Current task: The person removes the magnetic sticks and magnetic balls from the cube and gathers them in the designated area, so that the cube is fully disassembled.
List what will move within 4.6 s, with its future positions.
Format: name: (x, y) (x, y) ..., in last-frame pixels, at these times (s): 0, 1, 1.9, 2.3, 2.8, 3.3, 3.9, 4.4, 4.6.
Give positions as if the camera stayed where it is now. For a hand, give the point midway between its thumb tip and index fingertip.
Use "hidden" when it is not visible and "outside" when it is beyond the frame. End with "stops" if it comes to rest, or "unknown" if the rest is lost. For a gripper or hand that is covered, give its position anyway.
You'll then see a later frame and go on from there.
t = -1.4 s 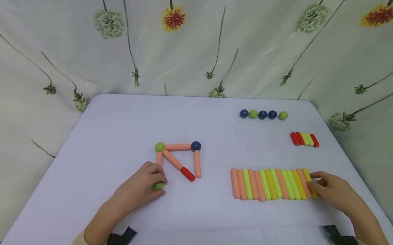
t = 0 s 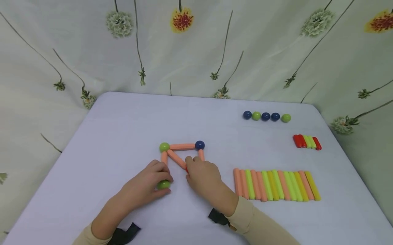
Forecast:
short red magnetic stick: (193, 171) (194, 168) (283, 150) (317, 141) (326, 140) (321, 143) (323, 143) stops
right hand: (182, 172) (186, 169) (270, 149) (305, 141) (315, 140) (313, 141) (278, 130) (223, 139) (204, 149)

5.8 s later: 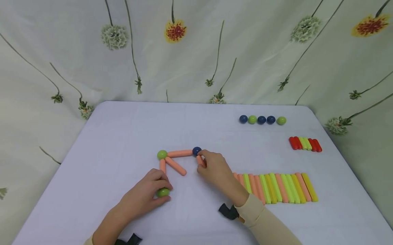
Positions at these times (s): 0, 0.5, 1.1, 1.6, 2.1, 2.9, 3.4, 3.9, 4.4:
long pink magnetic stick: (201, 162) (203, 168) (240, 164) (276, 166) (300, 167) (318, 177) (315, 184) (315, 185) (315, 187)
left hand: (163, 195) (163, 195) (163, 195) (163, 195) (159, 194) (160, 196) (160, 194) (160, 188) (148, 165)
right hand: (192, 160) (190, 158) (226, 154) (263, 154) (287, 154) (303, 167) (301, 172) (279, 165) (239, 160)

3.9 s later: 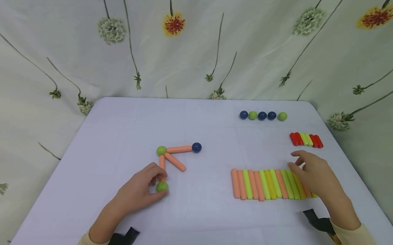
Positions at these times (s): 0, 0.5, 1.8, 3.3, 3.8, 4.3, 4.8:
long pink magnetic stick: (175, 161) (175, 161) (173, 162) (183, 161) (229, 147) (287, 153) (319, 170)
long pink magnetic stick: (162, 165) (162, 165) (162, 165) (159, 174) (160, 174) (160, 173) (161, 168)
left hand: (159, 185) (147, 162) (158, 155) (157, 155) (156, 154) (157, 153) (158, 150)
right hand: (279, 161) (239, 156) (166, 162) (176, 159) (221, 146) (278, 147) (308, 166)

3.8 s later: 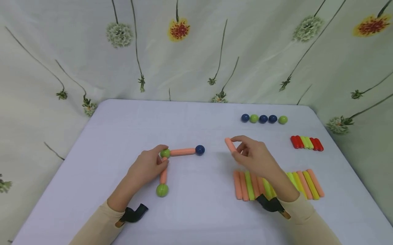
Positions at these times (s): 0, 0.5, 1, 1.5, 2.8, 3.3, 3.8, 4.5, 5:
long pink magnetic stick: (232, 147) (289, 154) (320, 171) (322, 183) (319, 182) stops
dark blue magnetic ball: (200, 150) (200, 150) (200, 150) (200, 150) (199, 147) (200, 144) (208, 130) (232, 116) (231, 118)
right hand: (224, 147) (280, 149) (309, 168) (310, 178) (190, 149) (190, 148) (199, 132) (225, 117) (225, 118)

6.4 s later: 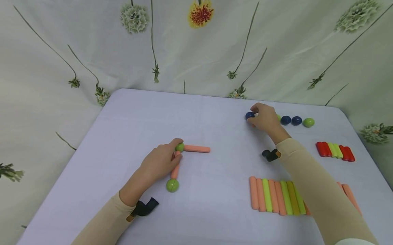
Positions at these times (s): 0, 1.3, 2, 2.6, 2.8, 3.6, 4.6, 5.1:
dark blue magnetic ball: (250, 116) (251, 118) (252, 125) (255, 125) (257, 126) stops
green magnetic ball: (173, 185) (173, 185) (173, 185) (173, 185) (173, 185) (173, 185) (179, 192) (179, 192)
right hand: (242, 114) (242, 114) (245, 123) (247, 125) (250, 126) (252, 126) (185, 154) (185, 152)

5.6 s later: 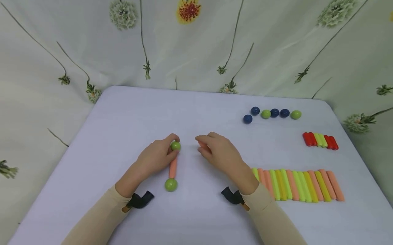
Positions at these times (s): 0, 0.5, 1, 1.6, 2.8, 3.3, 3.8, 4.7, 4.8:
long pink magnetic stick: (203, 144) (264, 148) (335, 162) (346, 180) hidden (344, 192) stops
long pink magnetic stick: (173, 166) (173, 166) (174, 165) (174, 165) (175, 163) (186, 162) (192, 168) stops
green magnetic ball: (176, 146) (176, 146) (176, 146) (176, 145) (176, 147) (197, 152) (208, 168) (214, 166) (217, 164)
left hand: (171, 147) (171, 147) (172, 147) (172, 147) (166, 161) (174, 165) (179, 167) stops
right hand: (191, 145) (251, 146) (321, 156) (334, 176) (305, 162) (240, 158) (199, 167) (205, 165) (209, 162)

